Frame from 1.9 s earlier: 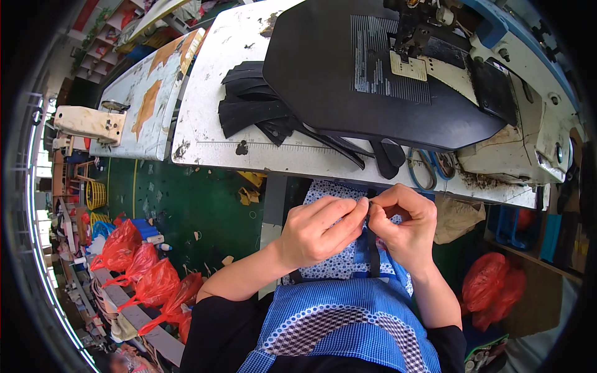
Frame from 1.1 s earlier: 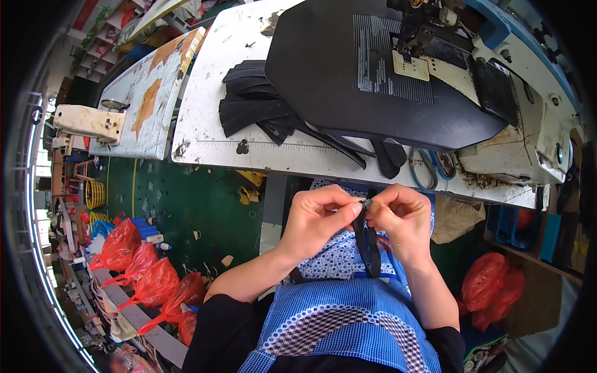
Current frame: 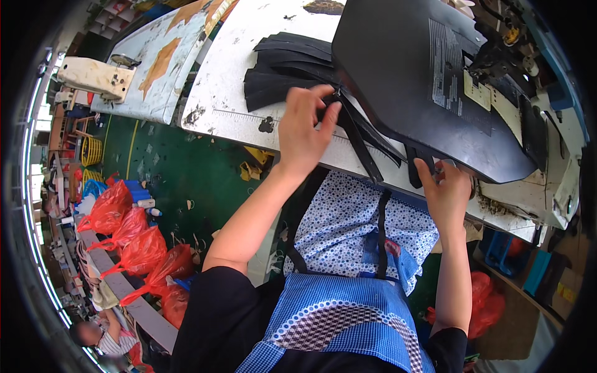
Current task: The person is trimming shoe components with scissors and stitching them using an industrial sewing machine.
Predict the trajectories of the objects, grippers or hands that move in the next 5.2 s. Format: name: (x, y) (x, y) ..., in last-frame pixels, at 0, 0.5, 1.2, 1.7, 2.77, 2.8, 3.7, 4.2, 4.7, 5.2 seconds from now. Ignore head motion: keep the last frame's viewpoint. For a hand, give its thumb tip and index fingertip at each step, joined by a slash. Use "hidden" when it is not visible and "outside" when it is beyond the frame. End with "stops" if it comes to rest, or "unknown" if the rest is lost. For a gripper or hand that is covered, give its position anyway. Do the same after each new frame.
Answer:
black shoe strap: (356, 140) (383, 165) stops
black shoe strap: hidden hidden (486, 138) (472, 136) (465, 150) (464, 149) (466, 123) (466, 110) (465, 92) (469, 76)
left hand: (342, 112)/(332, 100) (416, 204)/(416, 162) (415, 263)/(437, 252) (458, 166)/(454, 84) (459, 136)/(466, 92) (457, 134)/(466, 92) (445, 133)/(463, 82) (441, 129)/(460, 83) (441, 118)/(457, 75) (447, 100)/(454, 70)
right hand: (423, 161)/(432, 159) (449, 165)/(451, 157) (503, 201)/(511, 174) (477, 196)/(487, 170) (452, 222)/(463, 181) (453, 221)/(463, 181) (459, 198)/(463, 162) (441, 184)/(461, 158) (440, 177)/(462, 147) (434, 162)/(462, 124)

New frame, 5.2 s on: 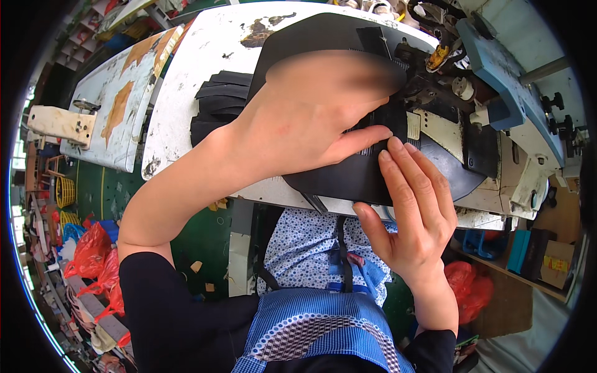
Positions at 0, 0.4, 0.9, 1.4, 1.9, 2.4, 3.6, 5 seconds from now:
black shoe strap: (394, 103) (395, 85) (385, 64) (384, 57) (378, 50) (355, 43) (335, 57) (400, 145)
left hand: (372, 132)/(378, 98) (367, 115)/(377, 102) (364, 99)/(374, 87) (365, 97)/(378, 87) (366, 95)/(380, 85) (366, 99)/(380, 89) (360, 70)/(360, 60) (380, 135)/(389, 116)
right hand: (362, 197)/(387, 156) (352, 191)/(387, 137) (333, 195)/(379, 125) (323, 199)/(377, 124) (325, 192)/(380, 121) (328, 187)/(385, 119) (344, 173)/(389, 119) (414, 199)/(407, 174)

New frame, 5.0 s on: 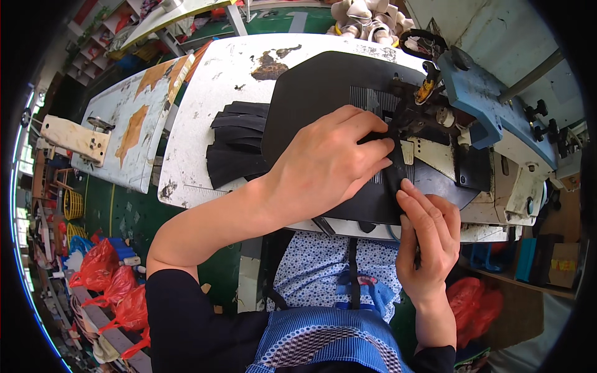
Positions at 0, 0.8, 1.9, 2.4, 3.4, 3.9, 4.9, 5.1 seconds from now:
black shoe strap: (396, 170) (392, 166) (388, 149) (388, 134) (382, 104) (375, 71) (354, 233) (335, 266)
left hand: (378, 162)/(385, 145) (378, 165)/(380, 150) (374, 160)/(378, 132) (373, 160)/(378, 129) (372, 133)/(375, 103) (370, 89)/(363, 63) (338, 249)/(340, 237) (338, 246)/(354, 239)
right hand: (411, 217)/(403, 195) (399, 224)/(393, 200) (376, 222)/(392, 188) (376, 211)/(390, 176) (366, 193)/(389, 156) (364, 192)/(388, 149) (377, 206)/(368, 191) (375, 215)/(366, 195)

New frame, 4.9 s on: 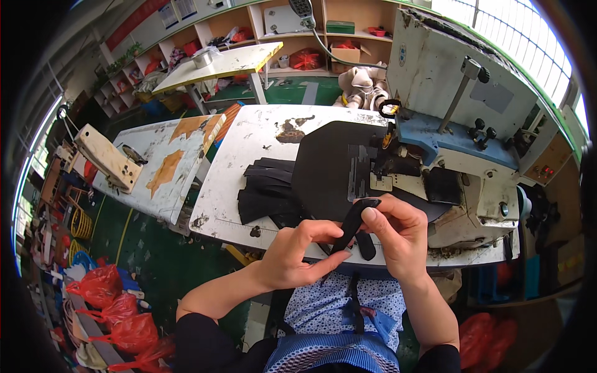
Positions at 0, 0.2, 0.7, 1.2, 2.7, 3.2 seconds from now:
black shoe strap: (351, 224) (340, 251) (282, 252) (312, 252) (328, 239) (328, 239)
black shoe strap: hidden hidden hidden hidden (399, 214) (386, 216)
left hand: (343, 253)/(343, 238) (343, 254)/(353, 242) (279, 243)/(289, 231) (298, 239)/(299, 227) (359, 300)/(374, 295) (374, 222)/(371, 183)
right hand: (366, 213)/(360, 204) (365, 221)/(359, 209) (363, 306)/(347, 307) (363, 372)/outside (409, 243)/(418, 235) (398, 251)/(399, 234)

